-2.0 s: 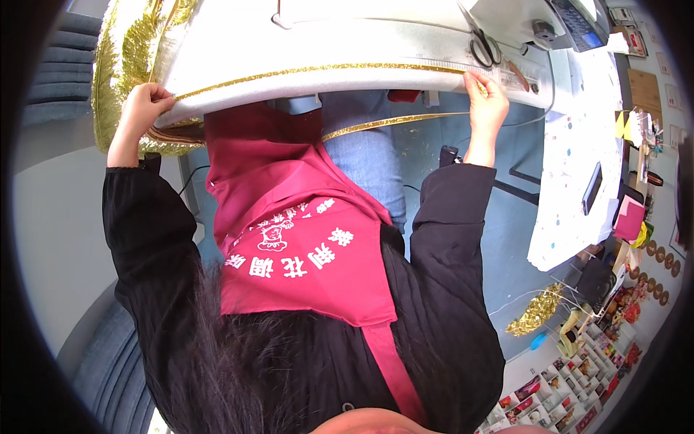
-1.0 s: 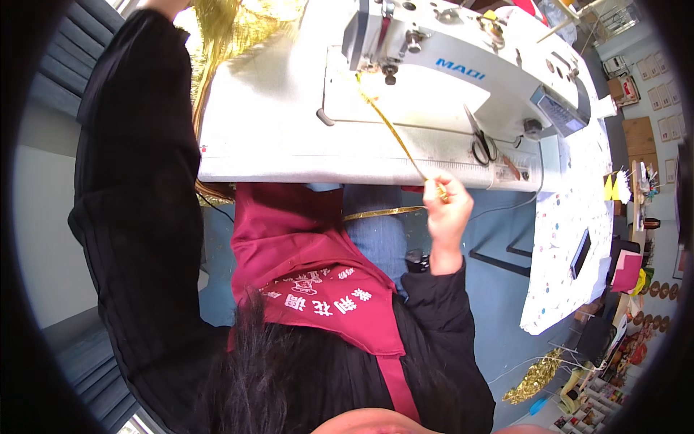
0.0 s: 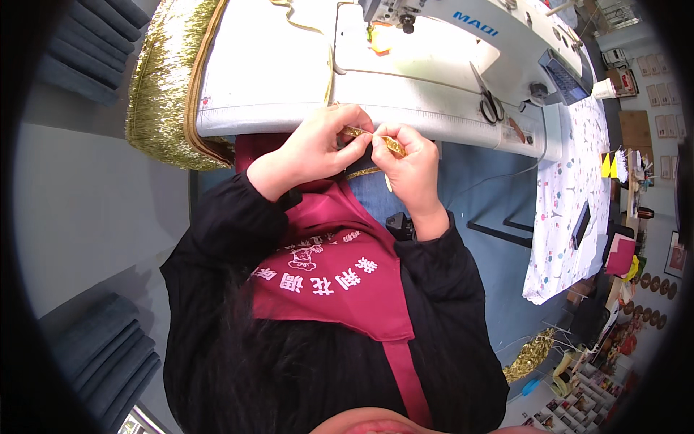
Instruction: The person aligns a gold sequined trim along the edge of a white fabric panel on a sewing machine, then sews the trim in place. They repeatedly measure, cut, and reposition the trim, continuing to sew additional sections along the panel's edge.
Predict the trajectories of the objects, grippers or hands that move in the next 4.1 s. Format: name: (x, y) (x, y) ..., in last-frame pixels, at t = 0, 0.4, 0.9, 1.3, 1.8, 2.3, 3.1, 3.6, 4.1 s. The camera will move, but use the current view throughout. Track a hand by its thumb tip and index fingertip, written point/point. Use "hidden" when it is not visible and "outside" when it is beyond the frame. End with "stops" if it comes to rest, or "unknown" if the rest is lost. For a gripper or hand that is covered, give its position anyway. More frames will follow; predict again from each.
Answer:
narrow gold sequined ribbon: (374, 139) (393, 139) (457, 158) (400, 141) (380, 123) (387, 131) (373, 184) (383, 169) (385, 164)
black-handled scissors: (488, 99) (488, 99) (488, 99) (490, 100) (470, 126) (394, 191) (406, 166) (488, 91) (493, 96)
left hand: (366, 139)/(367, 130) (377, 134)/(374, 136) (393, 140)/(389, 145) (382, 135)/(381, 140) (369, 122)/(369, 128) (376, 131)/(376, 137) (386, 146)/(385, 151) (390, 164)/(389, 164) (294, 64)/(292, 63)
right hand: (373, 140)/(376, 138) (410, 143)/(410, 144) (554, 171)/(522, 162) (496, 117)/(502, 114) (461, 150)/(464, 140) (377, 208)/(382, 213) (394, 181)/(406, 195) (489, 103)/(493, 94) (402, 164)/(400, 179)

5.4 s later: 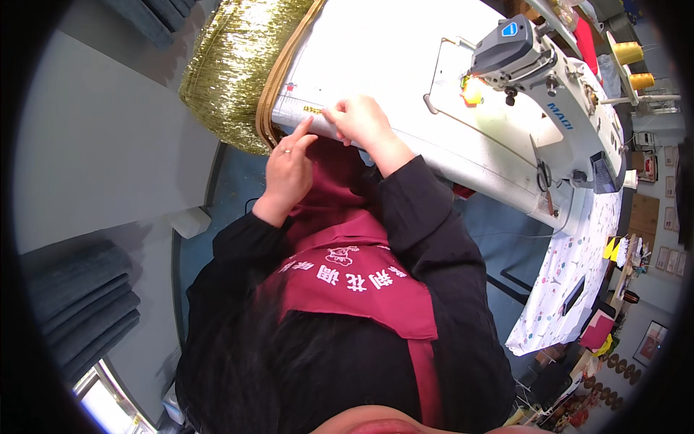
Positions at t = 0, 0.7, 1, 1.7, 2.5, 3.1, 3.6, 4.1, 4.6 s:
narrow gold sequined ribbon: (317, 111) (327, 111) (344, 116) (447, 156) (433, 151) (504, 275) (503, 267) (506, 243) (498, 261)
gold tinsel fringe strip: hidden hidden hidden hidden hidden (238, 44) (234, 45) (247, 39) (357, 107)
left hand: (301, 154)/(311, 135) (315, 155)/(323, 145) (313, 141)/(319, 137) (306, 137)/(312, 136) (306, 137)/(317, 119) (272, 75)/(264, 62) (261, 71)/(261, 67) (259, 66)/(250, 71) outside
right hand: (326, 111)/(336, 129) (332, 108)/(343, 127) (363, 120)/(374, 141) (512, 190)/(512, 188) (515, 191)/(518, 188) (587, 321)/(581, 323) (572, 283)/(563, 287) (561, 279)/(555, 277) (554, 284)/(551, 281)

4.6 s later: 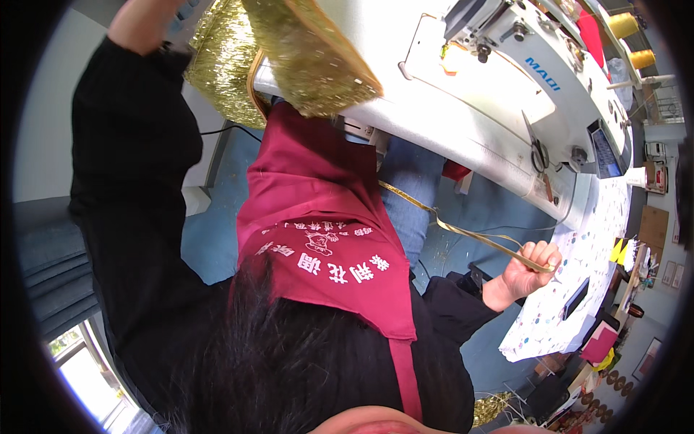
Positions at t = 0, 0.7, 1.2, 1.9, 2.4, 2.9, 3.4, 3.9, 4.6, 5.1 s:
narrow gold sequined ribbon: (483, 240) (412, 197) (391, 186) (402, 185) (404, 191) (409, 189) (414, 190) (408, 163) (421, 157) (409, 184)
gold tinsel fringe strip: (312, 60) (365, 60) (359, 72) (362, 79) (369, 127) (383, 171) (379, 154) (369, 170) (389, 176) (395, 176)
left hand: outside (368, 154)/(376, 146) (345, 185)/(353, 183) (390, 33)/(390, 29) (392, 89)/(401, 87) (376, 146)/(371, 139) (382, 119)/(381, 123) (392, 141)/(400, 140) (402, 157)/(412, 150) (401, 160)/(403, 160)
right hand: (548, 270)/(546, 268) (427, 160)/(432, 159) (384, 122)/(391, 117) (390, 136)/(392, 132) (391, 126)/(393, 122) (407, 190)/(412, 184) (412, 198)/(419, 192) (399, 156)/(408, 156) (412, 147)/(425, 152) (527, 151)/(528, 148)

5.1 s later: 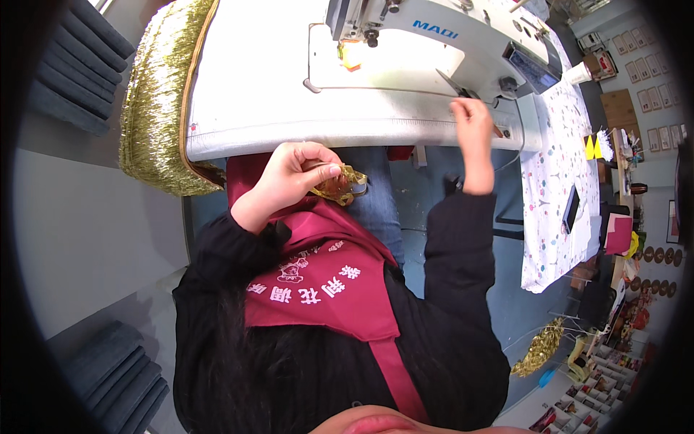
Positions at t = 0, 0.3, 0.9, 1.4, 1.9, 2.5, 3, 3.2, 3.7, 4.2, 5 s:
narrow gold sequined ribbon: (352, 187) (353, 185) (353, 189) (352, 188) (354, 188) (348, 189) (262, 185) (249, 181) (302, 97) (333, 127) (336, 112)
black-handled scissors: (460, 90) (460, 91) (380, 156) (380, 166) (407, 148) (465, 101) stops
gold tinsel fringe strip: (337, 186) (332, 179) (331, 177) (332, 183) (332, 181) (311, 174) (287, 179) (289, 181) (281, 117) (308, 120) (308, 119)
left hand: (336, 169)/(338, 168) (330, 159)/(333, 160) (337, 159)/(341, 157) (341, 165)/(347, 162) (344, 167)/(345, 168) (309, 158)/(308, 156) (266, 161)/(267, 157) (244, 154)/(244, 153) (284, 37)/(280, 32) (323, 64)/(323, 56) (318, 47)/(327, 39)
right hand: (455, 105)/(455, 101) (470, 103)/(472, 95) (397, 187)/(402, 157) (396, 186)/(403, 165) (410, 163)/(419, 156) (430, 101)/(428, 98) (297, 157)/(284, 158) (302, 161)/(295, 158) (323, 166)/(322, 162) (361, 131)/(363, 126) (337, 97)/(338, 85)

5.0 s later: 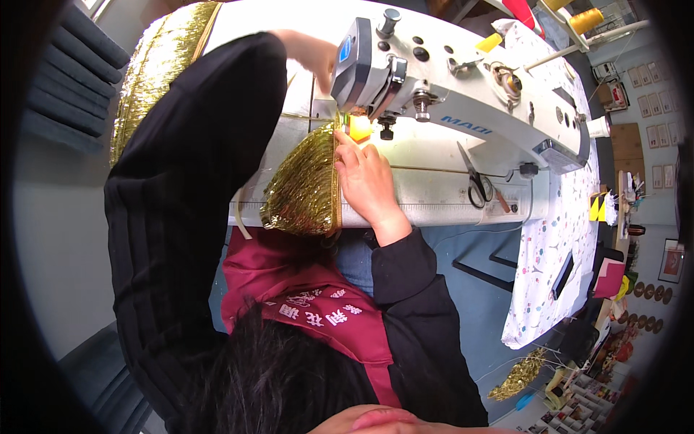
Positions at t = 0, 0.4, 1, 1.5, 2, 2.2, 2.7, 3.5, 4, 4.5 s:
narrow gold sequined ribbon: (337, 179) (336, 182) (336, 192) (340, 200) (345, 191) (347, 192) (348, 194) (346, 195) (341, 197) (341, 200)
gold tinsel fringe strip: (306, 184) (305, 185) (306, 196) (318, 209) (326, 205) (328, 210) (329, 210) (326, 209) (319, 214) (319, 214)
left hand: (324, 93)/(335, 81) (291, 49)/(309, 40) (311, 149)/(334, 127) (340, 162)/(339, 129) (343, 167)/(344, 131) stops
right hand: (340, 165)/(342, 154) (340, 163)/(342, 153) (341, 164)/(343, 154) (389, 109)/(396, 110) (402, 107)/(409, 108) (404, 109)/(411, 109) (408, 110)/(413, 110) (401, 102)/(405, 99) (357, 198)/(342, 183) (360, 202)/(341, 188)

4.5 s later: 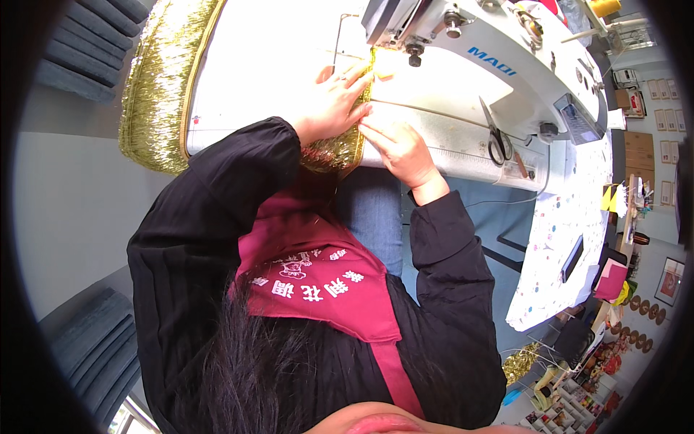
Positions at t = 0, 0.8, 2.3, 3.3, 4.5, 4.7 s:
narrow gold sequined ribbon: (360, 139) (361, 138) (352, 192) (360, 160) (360, 164) (356, 151)
gold tinsel fringe strip: (336, 152) (337, 147) (339, 100) (329, 131) (335, 115) (335, 108)
left hand: (370, 105)/(371, 73) (369, 98)/(372, 66) (345, 151)/(358, 134) (355, 223)/(372, 203) (360, 227)/(385, 209) (362, 217)/(389, 200)
right hand: (380, 143)/(362, 125) (381, 139)/(364, 120) (376, 199)/(376, 193) (358, 207)/(361, 196) (353, 216)/(386, 212) (348, 209)/(389, 201)

